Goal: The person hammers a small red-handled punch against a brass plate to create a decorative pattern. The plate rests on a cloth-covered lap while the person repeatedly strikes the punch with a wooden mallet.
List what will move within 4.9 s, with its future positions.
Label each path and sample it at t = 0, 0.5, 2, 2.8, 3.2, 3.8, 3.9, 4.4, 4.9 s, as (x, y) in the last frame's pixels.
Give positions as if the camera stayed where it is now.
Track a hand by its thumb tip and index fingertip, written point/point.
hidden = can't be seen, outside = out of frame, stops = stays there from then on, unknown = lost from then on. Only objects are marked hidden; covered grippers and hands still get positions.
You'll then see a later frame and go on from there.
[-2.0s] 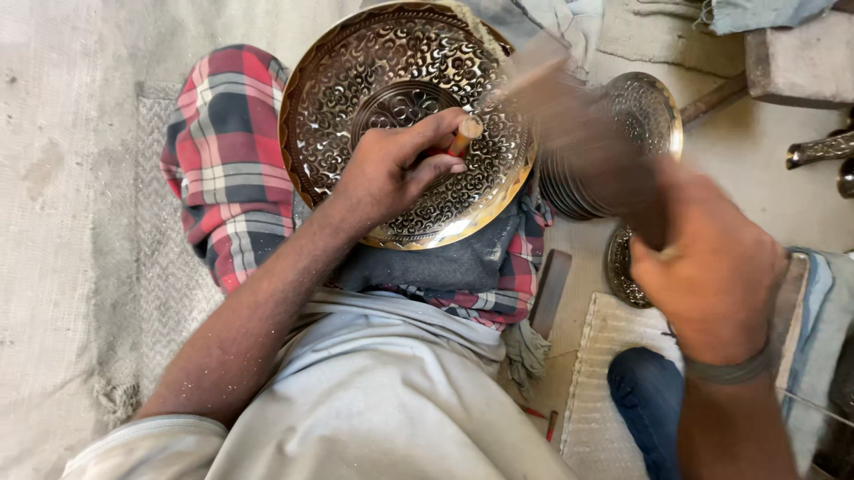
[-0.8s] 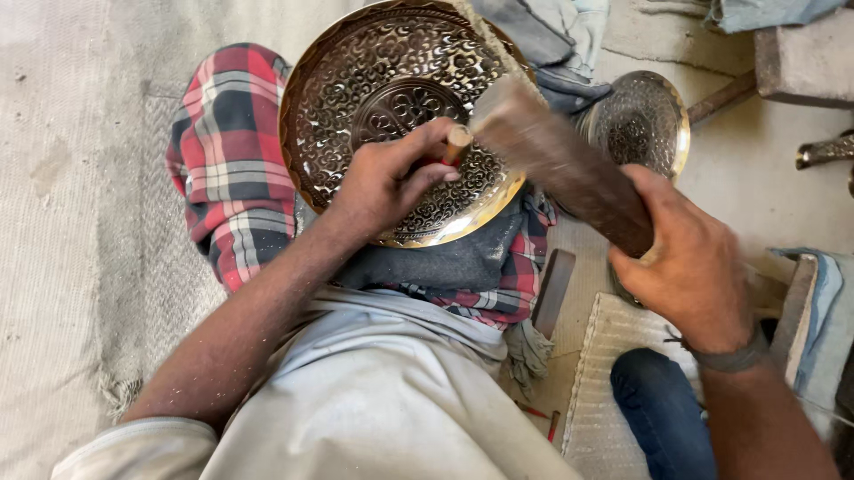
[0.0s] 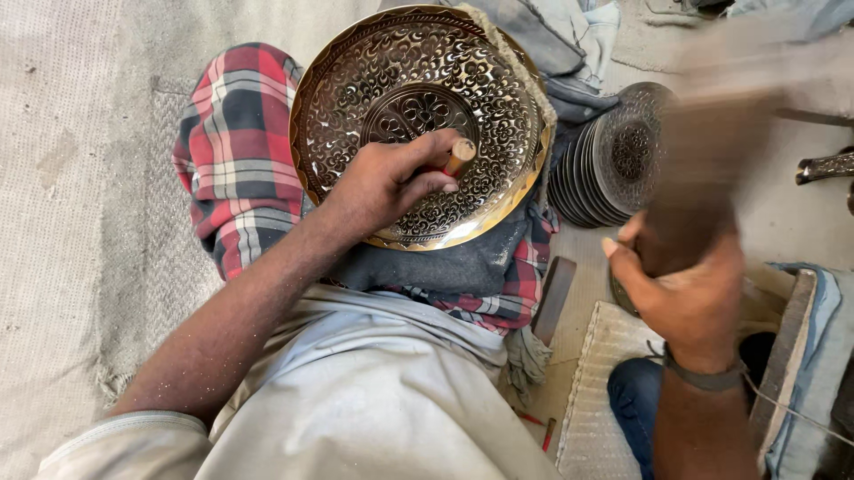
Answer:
small red and orange handled punch: (454, 163) (454, 166) (445, 186) (447, 191) (449, 195) (445, 146) (440, 154) (448, 189) (454, 188)
dark wooden mallet stick: (701, 167) (659, 188) (585, 208) (606, 229) (581, 230) (549, 193) (567, 159) (587, 190) (632, 210)
large engraved brass plate: (419, 128) (419, 128) (419, 128) (419, 128) (419, 128) (422, 165) (431, 162) (410, 156) (410, 156)
left hand: (454, 189)/(462, 135) (454, 194)/(464, 141) (439, 209)/(464, 165) (432, 218)/(466, 177) (431, 220)/(471, 182) (436, 181)/(461, 132) (439, 187)/(456, 137) (437, 211)/(462, 164) (440, 213)/(469, 166)
right hand: (609, 240)/(651, 186) (602, 249)/(647, 188) (574, 273)/(604, 219) (549, 279)/(585, 230) (546, 281)/(584, 239) (506, 249)/(565, 203) (514, 217)/(564, 174) (566, 240)/(604, 196) (577, 272)/(604, 223)

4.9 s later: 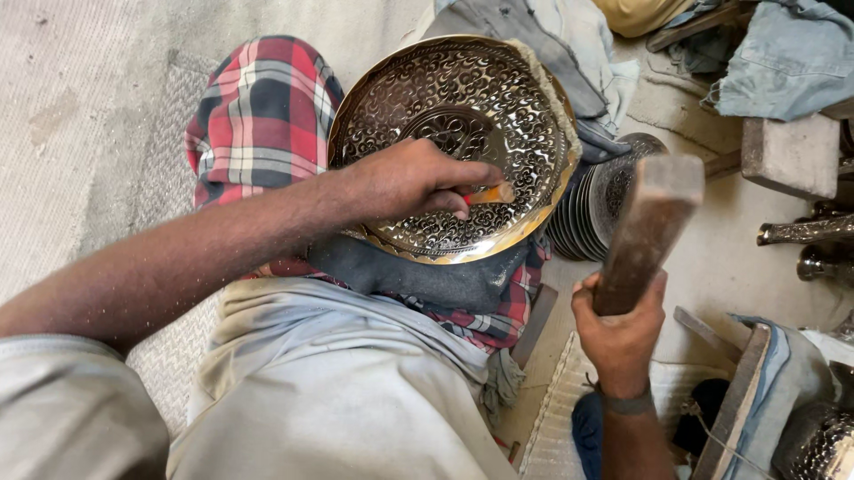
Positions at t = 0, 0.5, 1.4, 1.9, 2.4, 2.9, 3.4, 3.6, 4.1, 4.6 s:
small red and orange handled punch: (484, 196) (479, 199) (465, 209) (461, 212) (460, 216) (456, 217) (482, 156) (435, 161) (474, 173) (487, 183)
dark wooden mallet stick: (640, 243) (640, 255) (563, 256) (537, 260) (536, 269) (588, 291) (566, 247) (632, 172) (715, 268) (603, 238)
large engraved brass plate: (451, 149) (451, 149) (451, 149) (451, 149) (451, 149) (451, 149) (444, 179) (459, 173) (442, 153) (442, 153)
left hand: (467, 218)/(502, 178) (463, 221)/(499, 187) (447, 229)/(491, 196) (442, 231)/(488, 200) (439, 231)/(490, 208) (432, 235)/(483, 209) (463, 182)/(492, 162) (439, 183)/(453, 140) (466, 202)/(498, 150) (472, 209)/(510, 163)
right hand: (580, 294)/(613, 251) (566, 301)/(605, 264) (535, 309)/(570, 273) (525, 307)/(562, 271) (518, 302)/(561, 268) (519, 305)/(565, 269) (493, 282)/(542, 243) (539, 224)/(602, 183) (569, 246)/(637, 229) (572, 285)/(626, 244)

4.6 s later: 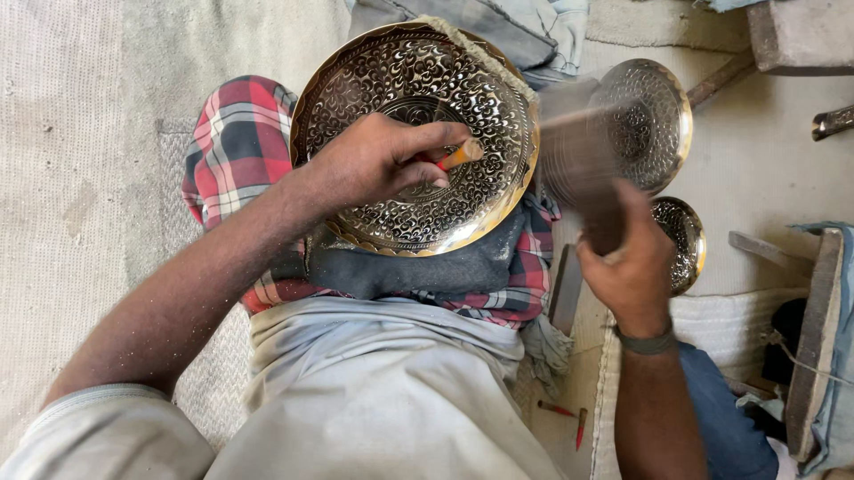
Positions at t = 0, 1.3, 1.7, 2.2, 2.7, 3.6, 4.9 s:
small red and orange handled punch: (454, 159) (451, 159) (429, 163) (427, 172) (426, 168) (430, 174) (435, 180)
dark wooden mallet stick: (590, 180) (614, 184) (667, 192) (534, 177) (639, 131) (539, 182) (540, 188)
left hand: (447, 187)/(470, 134) (443, 180)/(471, 131) (428, 190)/(426, 140) (429, 193)/(428, 140) (431, 194)/(435, 143) (432, 196)/(439, 144) (430, 199)/(446, 153)
right hand: (574, 234)/(612, 179) (571, 246)/(604, 197) (541, 219)/(594, 180) (575, 215)/(581, 155) (574, 220)/(591, 167) (578, 219)/(587, 184) (571, 230)/(587, 185)

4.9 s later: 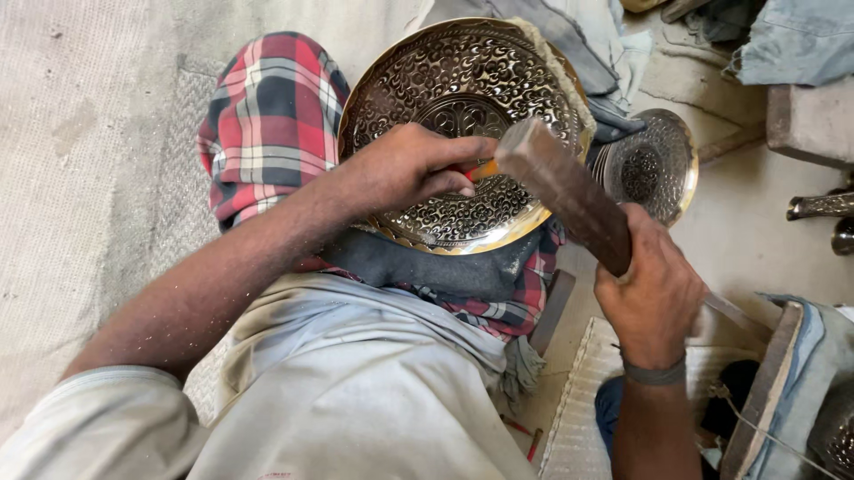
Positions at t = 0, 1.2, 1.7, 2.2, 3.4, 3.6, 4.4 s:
small red and orange handled punch: (480, 171) (476, 173) (483, 177) (482, 177) (483, 142) (486, 142) (490, 149)
dark wooden mallet stick: (576, 203) (582, 225) (646, 220) (614, 227) (632, 189) (636, 185) (596, 203)
left hand: (471, 190)/(500, 145) (462, 193)/(500, 153) (469, 198)/(506, 156) (465, 190)/(507, 156) (472, 167)/(502, 115) (473, 168)/(505, 115) (472, 169)/(511, 120)
right hand: (595, 251)/(627, 210) (586, 281)/(619, 230) (585, 265)/(624, 231) (588, 278)/(630, 232) (605, 241)/(664, 184) (609, 245)/(669, 188) (602, 265)/(652, 202)

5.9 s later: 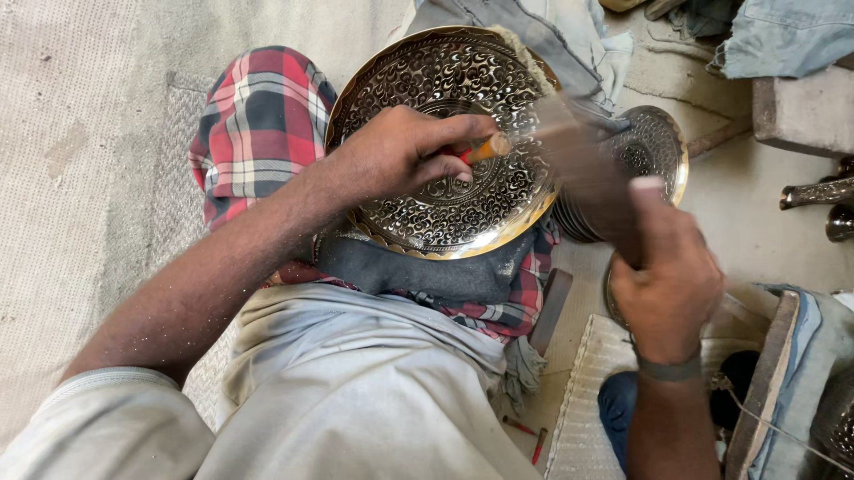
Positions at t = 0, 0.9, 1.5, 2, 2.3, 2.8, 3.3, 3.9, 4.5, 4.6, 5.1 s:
dark wooden mallet stick: (598, 187) (646, 200) (646, 190) (580, 196) (631, 204) (673, 212) (683, 215) (581, 202) (584, 218) (613, 211) (614, 215)
left hand: (470, 178)/(496, 126) (469, 174)/(501, 124) (471, 179)/(500, 124) (469, 174)/(500, 120) (467, 173)/(500, 122) (467, 173)/(502, 125) (462, 174)/(493, 125) (463, 169)/(497, 126) (461, 169)/(502, 131) (460, 169)/(502, 132) (472, 181)/(512, 141)
right hand: (608, 247)/(668, 197) (600, 261)/(656, 210) (597, 257)/(654, 184) (601, 262)/(654, 201) (600, 267)/(656, 205) (591, 270)/(647, 226) (590, 251)/(672, 210) (588, 261)/(638, 207) (587, 273)/(641, 220) (591, 276)/(643, 224) (569, 271)/(610, 229)

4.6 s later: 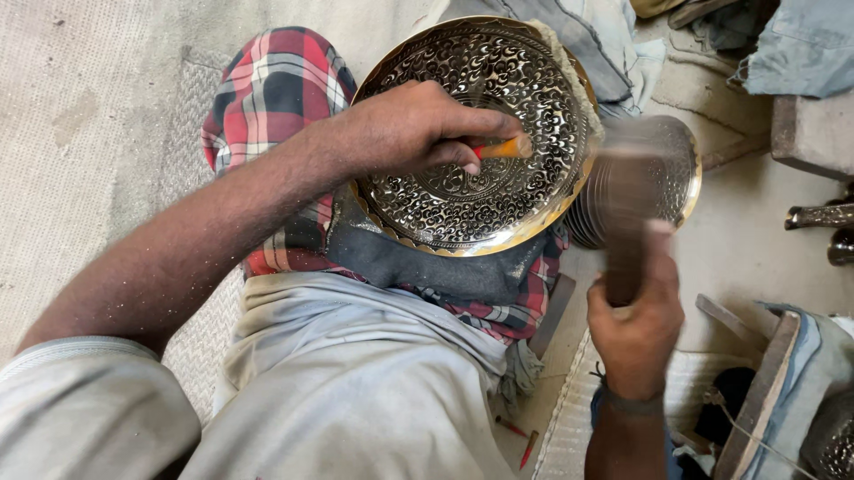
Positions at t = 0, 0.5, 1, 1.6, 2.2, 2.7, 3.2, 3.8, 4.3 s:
small red and orange handled punch: (495, 149) (504, 160) (510, 165) (511, 166) (494, 157) (497, 163) (496, 157) stops
dark wooden mallet stick: (631, 216) (630, 220) (619, 223) (655, 236) (606, 215) (632, 212) (591, 211) (607, 207) (592, 209)
left hand: (476, 165)/(523, 129) (488, 178)/(533, 139) (490, 177)/(537, 145) (492, 186)/(537, 153) (488, 186)/(526, 144) (480, 186)/(521, 141) (478, 173)/(520, 132) stops
right hand: (604, 281)/(663, 231) (580, 275)/(625, 234) (600, 275)/(650, 235) (597, 278)/(641, 247) (586, 279)/(623, 234) (598, 257)/(636, 215) (599, 275)/(641, 231) (598, 264)/(641, 221) (606, 256)/(646, 218)

